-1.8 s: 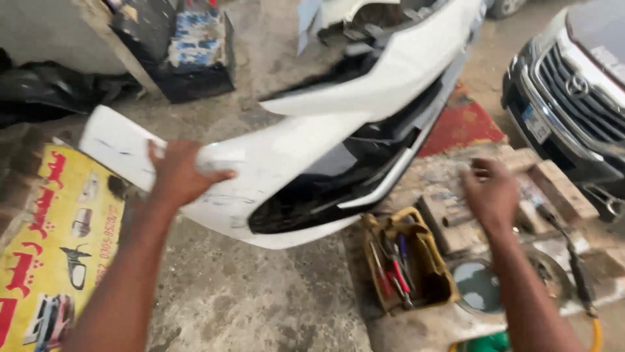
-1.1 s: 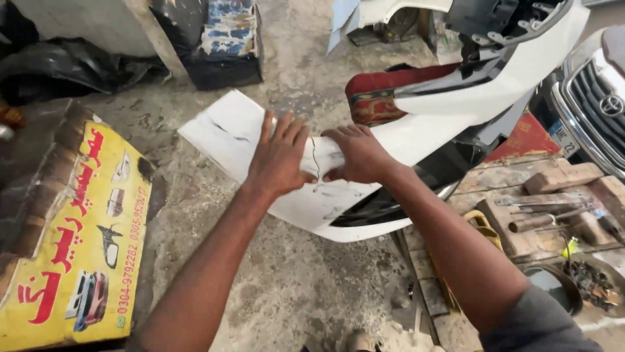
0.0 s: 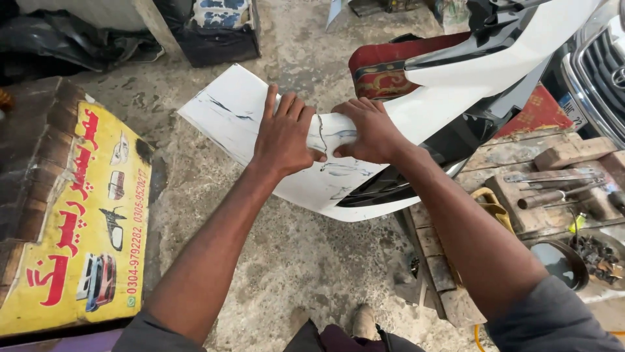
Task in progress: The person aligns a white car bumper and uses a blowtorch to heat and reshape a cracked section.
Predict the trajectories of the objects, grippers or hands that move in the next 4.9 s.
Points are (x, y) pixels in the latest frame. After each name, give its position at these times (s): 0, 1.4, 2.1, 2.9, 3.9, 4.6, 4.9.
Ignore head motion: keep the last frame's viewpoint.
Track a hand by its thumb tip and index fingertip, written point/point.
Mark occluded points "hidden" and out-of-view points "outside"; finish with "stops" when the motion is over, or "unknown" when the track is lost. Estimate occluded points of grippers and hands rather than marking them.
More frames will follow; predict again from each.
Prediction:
left hand: (328, 159)/(313, 113) (327, 167)/(318, 112) (322, 160)/(311, 117) (327, 162)/(317, 118) (333, 149)/(317, 119) (331, 143)/(318, 119) (329, 132)/(318, 117)
right hand: (334, 157)/(334, 113) (346, 148)/(343, 117) (341, 150)/(342, 116) (340, 150)/(341, 116) (333, 129)/(333, 114) (338, 127)/(333, 112) (338, 125)/(335, 113)

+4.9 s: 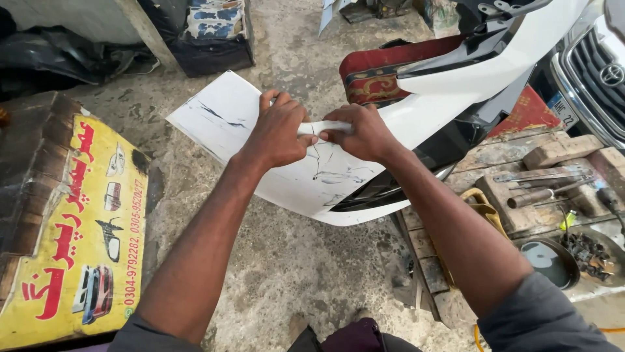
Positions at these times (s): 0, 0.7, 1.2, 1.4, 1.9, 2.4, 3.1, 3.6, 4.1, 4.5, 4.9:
right hand: (325, 132)/(321, 120) (323, 134)/(320, 121) (324, 134)/(323, 122) (323, 135)/(321, 122) (320, 138)/(322, 124) (321, 137)/(318, 123) (320, 138)/(319, 124) (321, 139)/(320, 124) (325, 163)/(319, 121) (325, 166)/(320, 121) (326, 174)/(321, 121)

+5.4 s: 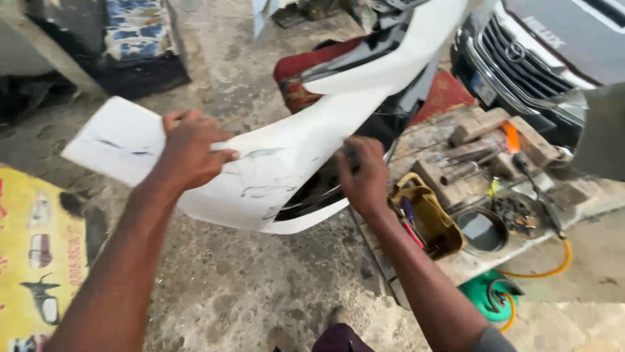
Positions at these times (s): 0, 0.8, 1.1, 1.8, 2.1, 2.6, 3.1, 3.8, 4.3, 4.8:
white car bumper: (327, 125) (328, 129) (328, 127) (325, 125) (320, 128) (302, 135) (302, 134) stops
blue utility knife: (407, 209) (404, 208) (407, 203) (418, 202) (356, 182) (238, 186) (237, 178) (238, 177) (240, 176) (233, 184)
left hand: (236, 157)/(232, 141) (234, 162)/(218, 140) (231, 158)/(218, 146) (234, 155)/(220, 145) (238, 158)/(224, 140) (252, 163)/(233, 145) (248, 156)/(231, 149) (252, 167)/(231, 147) (254, 166)/(232, 147) (236, 155)/(233, 149)
right hand: (338, 154)/(344, 141) (396, 220)/(402, 214) (395, 215)/(403, 213) (411, 216)/(417, 212) (349, 188)/(358, 180) (258, 184)/(271, 182) (258, 184)/(267, 181) (258, 175)/(268, 173) (264, 177)/(270, 169) (257, 188)/(261, 175)

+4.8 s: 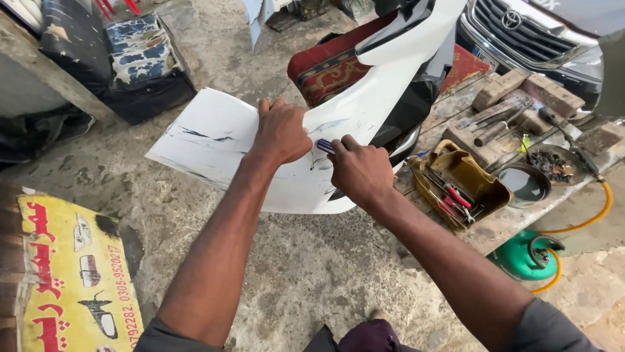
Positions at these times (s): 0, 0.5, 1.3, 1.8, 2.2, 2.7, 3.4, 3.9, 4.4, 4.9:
blue utility knife: (327, 147) (330, 152) (326, 154) (335, 138) (333, 138) (326, 142) (329, 144) (329, 151) (335, 137) (341, 127)
right hand: (334, 157)/(333, 147) (335, 162)/(335, 152) (334, 163)/(333, 153) (342, 146)/(337, 136) (341, 146)/(338, 136) (334, 151)/(331, 140) (338, 153)/(334, 144) (336, 158)/(333, 148) (341, 144)/(338, 134) (344, 133)/(343, 124)

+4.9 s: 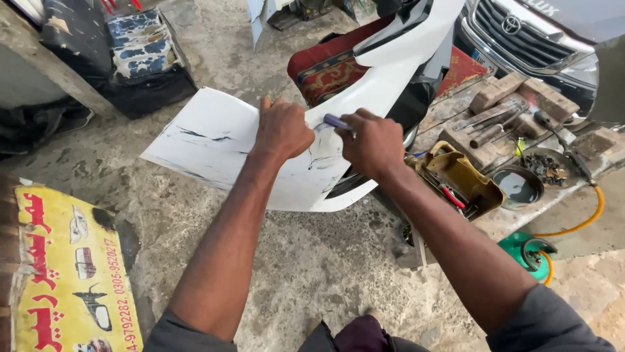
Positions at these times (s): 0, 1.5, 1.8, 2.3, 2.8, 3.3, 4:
blue utility knife: (338, 123) (344, 128) (345, 128) (332, 147) (343, 158) (335, 163) (337, 161)
right hand: (340, 128)/(340, 120) (348, 135)/(347, 127) (348, 132)/(350, 124) (338, 154)/(336, 143) (346, 164)/(346, 154) (337, 168)/(340, 159) (339, 168)/(341, 161)

